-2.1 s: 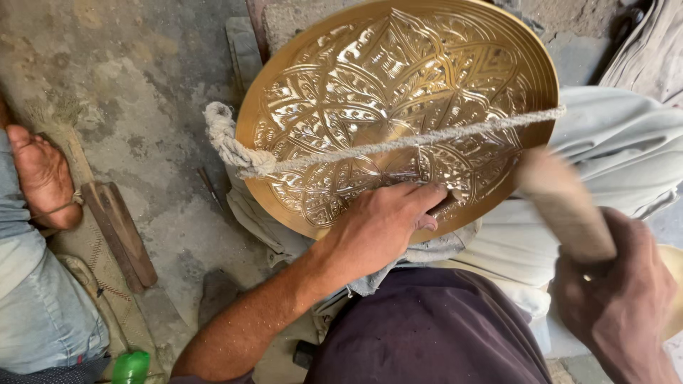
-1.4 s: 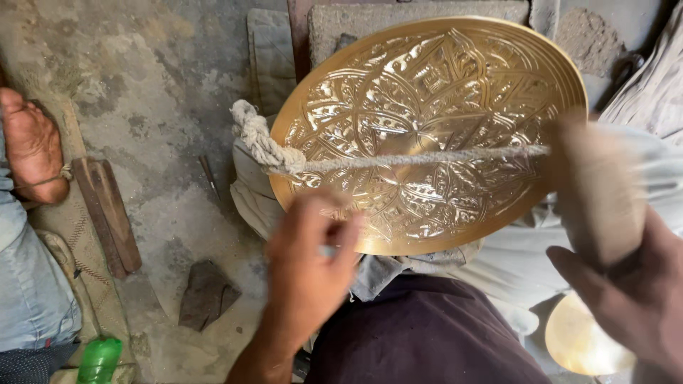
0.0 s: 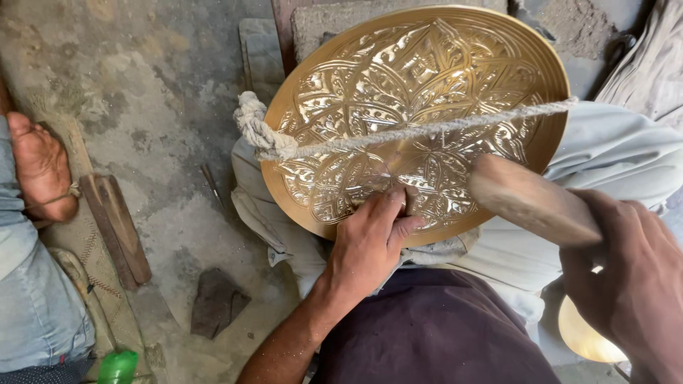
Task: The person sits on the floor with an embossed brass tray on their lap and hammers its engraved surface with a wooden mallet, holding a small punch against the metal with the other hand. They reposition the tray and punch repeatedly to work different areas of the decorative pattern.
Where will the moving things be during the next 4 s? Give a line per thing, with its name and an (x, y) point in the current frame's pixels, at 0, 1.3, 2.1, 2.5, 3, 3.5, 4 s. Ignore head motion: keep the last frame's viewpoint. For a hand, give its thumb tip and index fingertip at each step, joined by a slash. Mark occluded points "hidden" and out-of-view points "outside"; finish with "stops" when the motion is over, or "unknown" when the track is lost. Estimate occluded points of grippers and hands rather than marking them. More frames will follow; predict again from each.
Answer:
wooden mallet: (540, 203) (547, 261) (508, 222) (484, 213) (497, 246) (560, 279) (555, 247)
small punch: (407, 198) (453, 218) (436, 208) (438, 213) (441, 218) (445, 233) (434, 207)
left hand: (422, 223)/(409, 193) (429, 240)/(450, 216) (417, 229)/(433, 208) (415, 223)/(409, 196) (415, 235)/(438, 223) (412, 236)/(438, 234) (420, 233)/(429, 203)
right hand: (572, 239)/(583, 202) (523, 291)/(562, 269) (536, 266)/(551, 231) (554, 238)/(555, 202) (524, 291)/(557, 259) (513, 302)/(543, 271) (533, 285)/(578, 258)

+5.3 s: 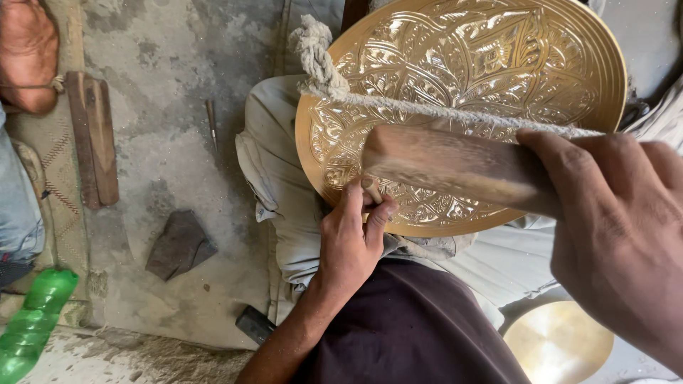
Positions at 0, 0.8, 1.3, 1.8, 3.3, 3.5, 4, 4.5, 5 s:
wooden mallet: (470, 169) (441, 160) (427, 166) (436, 177) (428, 183) (433, 189) (437, 171) (438, 184) (557, 127)
small punch: (372, 192) (380, 193) (381, 202) hidden hidden hidden hidden hidden (349, 208)
left hand: (392, 200)/(374, 178) (399, 206)/(385, 188) (398, 209)/(383, 206) (397, 211)/(387, 199) (391, 216)/(376, 211) (389, 219)/(377, 211) (394, 216)/(379, 209) (394, 212)/(382, 200) (373, 212)/(363, 199)
right hand: (553, 190)/(537, 124) (538, 181)/(501, 138) (534, 192)/(498, 141) (546, 188)/(506, 135) (539, 192)/(499, 141) (535, 196)/(496, 139) (546, 192)/(488, 138) (537, 183)/(500, 123) (611, 190)/(590, 133)

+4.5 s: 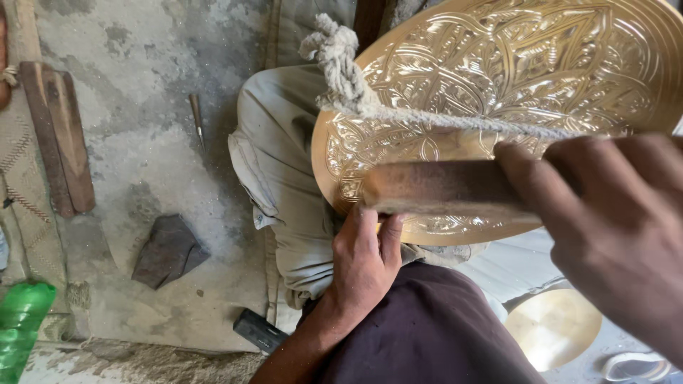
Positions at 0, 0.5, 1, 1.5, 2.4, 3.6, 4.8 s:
wooden mallet: (455, 190) (578, 128) (494, 177) (561, 221) (538, 255) (544, 260) (535, 294)
small punch: hidden (355, 213) (397, 205) (386, 203) (448, 215) (432, 215) (422, 217)
left hand: (401, 214)/(387, 202) (381, 217)/(369, 202) (422, 211)/(401, 204) (411, 219)/(397, 193) (428, 234)/(442, 209) (420, 240)/(430, 211) (398, 238)/(415, 214)
right hand: (560, 189)/(525, 127) (633, 194)/(616, 136) (609, 175)/(588, 128) (600, 242)/(598, 184) (533, 292)/(570, 262) (515, 294)/(557, 257) (495, 302)/(517, 278)

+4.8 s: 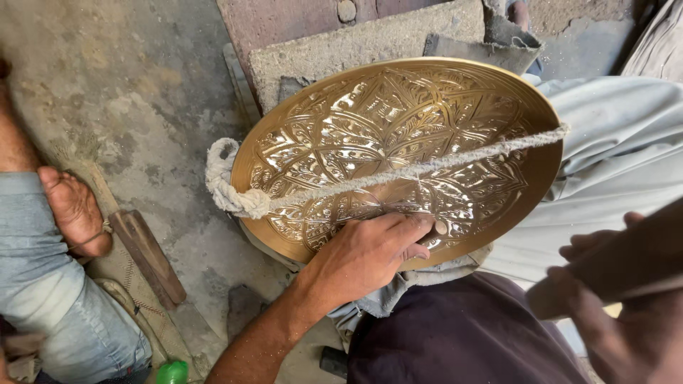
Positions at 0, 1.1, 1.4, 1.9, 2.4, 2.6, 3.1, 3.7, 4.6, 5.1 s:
wooden mallet: (613, 269) (535, 252) (539, 248) (593, 168) (401, 203) (432, 190) (413, 193) (379, 172) (472, 150) (425, 201)
small punch: (438, 227) (436, 225) (453, 234) (355, 236) (371, 230) (371, 232) (371, 235) (372, 224) (374, 223) (386, 226)
left hand: (421, 255)/(429, 227) (428, 257)/(430, 232) (428, 252)/(434, 232) (371, 236)/(357, 241) (394, 225)/(376, 227) (399, 222)/(380, 214) (393, 226)/(376, 239) (395, 227)/(379, 232) (397, 228)/(372, 212) (404, 229)/(385, 224)
right hand: (568, 288)/(581, 255) (578, 284)/(587, 245) (583, 285)/(602, 250) (597, 226)/(627, 177) (500, 175)/(466, 124) (543, 187)/(491, 134) (528, 168)/(462, 129) (482, 171)/(418, 133) (589, 163)/(538, 103) (516, 167)/(447, 103)

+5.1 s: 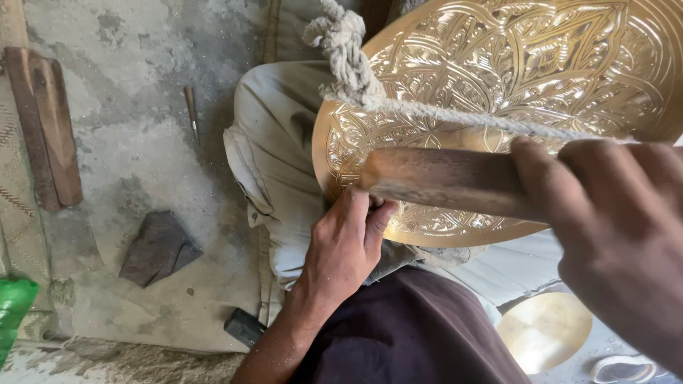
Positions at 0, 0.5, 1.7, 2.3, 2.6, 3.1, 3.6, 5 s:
wooden mallet: (455, 183) (457, 181) (476, 153) (442, 207) (434, 194) (426, 214) (440, 171) (523, 188)
small punch: (377, 199) hidden (369, 199) hidden hidden hidden (356, 205) (329, 205)
left hand: (394, 208)/(376, 197) (397, 207)/(378, 189) (383, 216)/(370, 190) (374, 225)/(370, 208) (373, 221)/(364, 200) (373, 221)/(363, 196) (370, 216)/(355, 209) (357, 208)/(341, 193)
right hand: (555, 181)/(534, 97) (574, 190)/(569, 122) (560, 204)/(534, 133) (556, 237)/(504, 155) (539, 216)/(536, 143) (535, 229)/(526, 162) (542, 221)/(511, 151) (561, 212)/(567, 169)

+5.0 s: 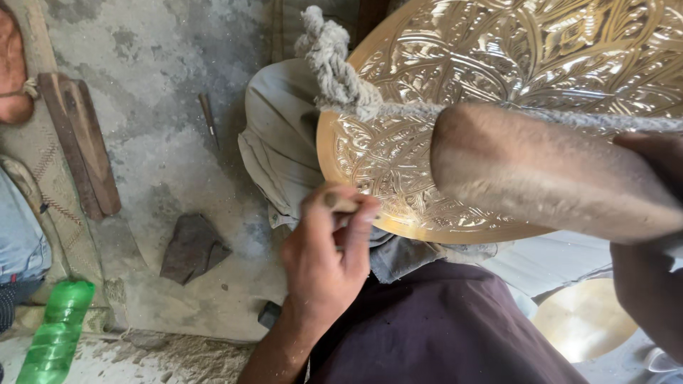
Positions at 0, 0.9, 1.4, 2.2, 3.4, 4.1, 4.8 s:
wooden mallet: (555, 175) (465, 176) (536, 138) (540, 171) (480, 149) (522, 149) (478, 153)
small punch: (344, 205) (371, 191) (385, 184) (383, 183) (372, 179) (389, 199) (397, 199)
left hand: (372, 206)/(356, 192) (400, 203)/(380, 178) (402, 201)/(385, 181) (396, 201)/(382, 174) (383, 196)/(367, 175) (413, 208)/(392, 189) (418, 207)/(400, 191)
right hand: (600, 200)/(607, 152) (589, 174)/(557, 101) (609, 180)/(542, 121) (598, 183)/(564, 130) (587, 191)/(545, 130) (618, 177)/(593, 106) (615, 191)/(586, 122)

